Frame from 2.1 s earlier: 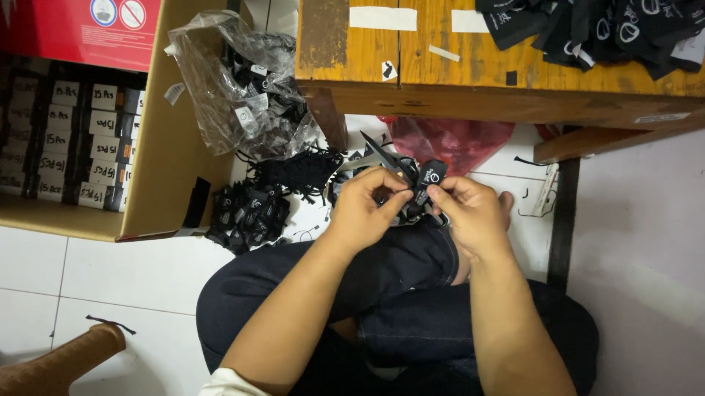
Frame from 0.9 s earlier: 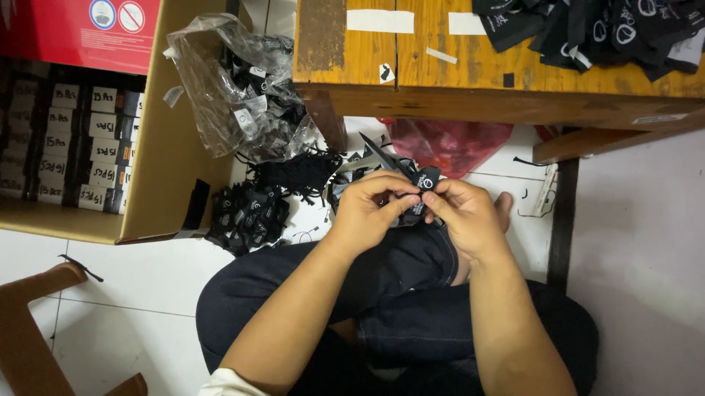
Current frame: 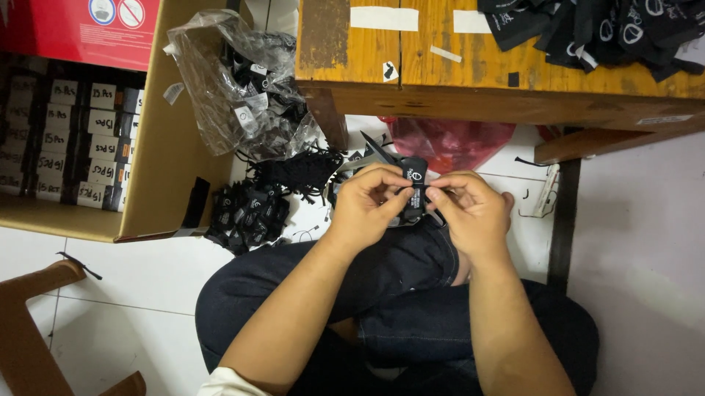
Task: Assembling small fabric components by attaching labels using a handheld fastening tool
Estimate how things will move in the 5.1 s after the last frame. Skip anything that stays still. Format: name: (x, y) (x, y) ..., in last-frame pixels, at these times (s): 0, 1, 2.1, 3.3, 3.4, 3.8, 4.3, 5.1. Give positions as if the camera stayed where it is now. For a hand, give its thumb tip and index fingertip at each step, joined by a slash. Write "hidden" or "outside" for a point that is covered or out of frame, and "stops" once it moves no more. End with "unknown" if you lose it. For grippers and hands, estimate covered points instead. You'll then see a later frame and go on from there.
black fabric label with cord: (414, 185) (416, 185) (419, 189) (417, 185) (419, 186) (427, 192) (434, 195) (438, 192)
left hand: (412, 191)/(410, 184) (408, 191)/(404, 187) (416, 212)/(417, 188) (411, 202)/(415, 184) (416, 203)/(418, 185) (423, 212)/(421, 187) (420, 215)/(421, 187) (422, 218)/(427, 186)
right hand: (428, 191)/(434, 181) (417, 200)/(417, 183) (420, 212)/(428, 183) (429, 189)/(434, 183) (434, 185)/(440, 179) (435, 180)/(439, 182) (453, 183)/(462, 177) (455, 172)/(459, 176)

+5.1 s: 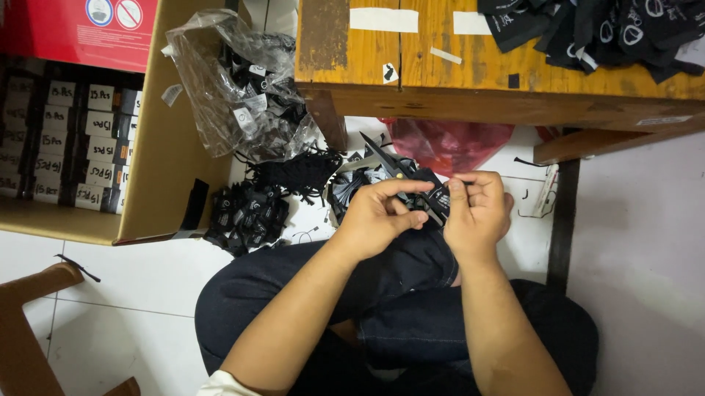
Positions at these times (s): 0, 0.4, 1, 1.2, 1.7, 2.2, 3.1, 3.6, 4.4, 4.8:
black fabric label with cord: (436, 194) (426, 195) (423, 191) (421, 193) (420, 199) (425, 202) (412, 183) (407, 185) (403, 183) (413, 193)
left hand: (421, 219)/(426, 188) (433, 213)/(423, 192) (426, 212)/(423, 193) (427, 207)/(424, 190) (412, 207)/(414, 185) (416, 214)/(418, 190) (394, 180)/(391, 181) (390, 178)/(387, 180) (387, 175)/(381, 179) (403, 186)/(398, 190)
right hand: (454, 174)/(457, 178) (435, 182)/(443, 189) (421, 203)/(436, 170) (421, 199)/(428, 189) (427, 212)/(434, 204) (421, 207)/(429, 182) (413, 205)/(415, 197) (409, 208)/(409, 198) (412, 201)/(409, 194) (405, 199)/(405, 196)

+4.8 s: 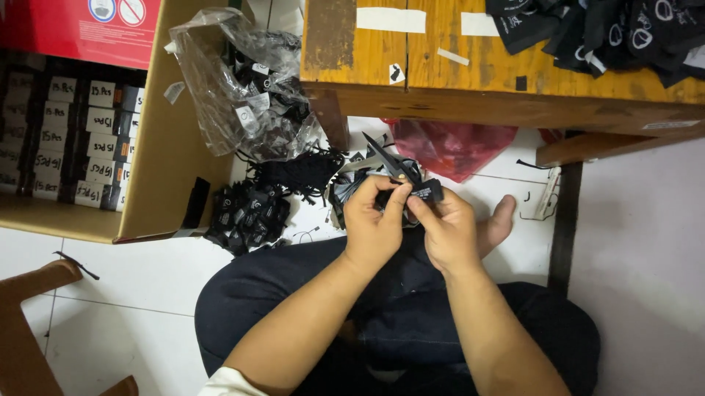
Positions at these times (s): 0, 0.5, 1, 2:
black fabric label with cord: (419, 192) (430, 196) (433, 196) (420, 190)
left hand: (409, 185)/(404, 190) (420, 193)/(411, 191) (418, 210)/(424, 199) (405, 191)/(407, 189)
right hand: (410, 199)/(411, 196) (422, 201)/(421, 204) (420, 208)/(420, 206) (417, 210)/(424, 211)

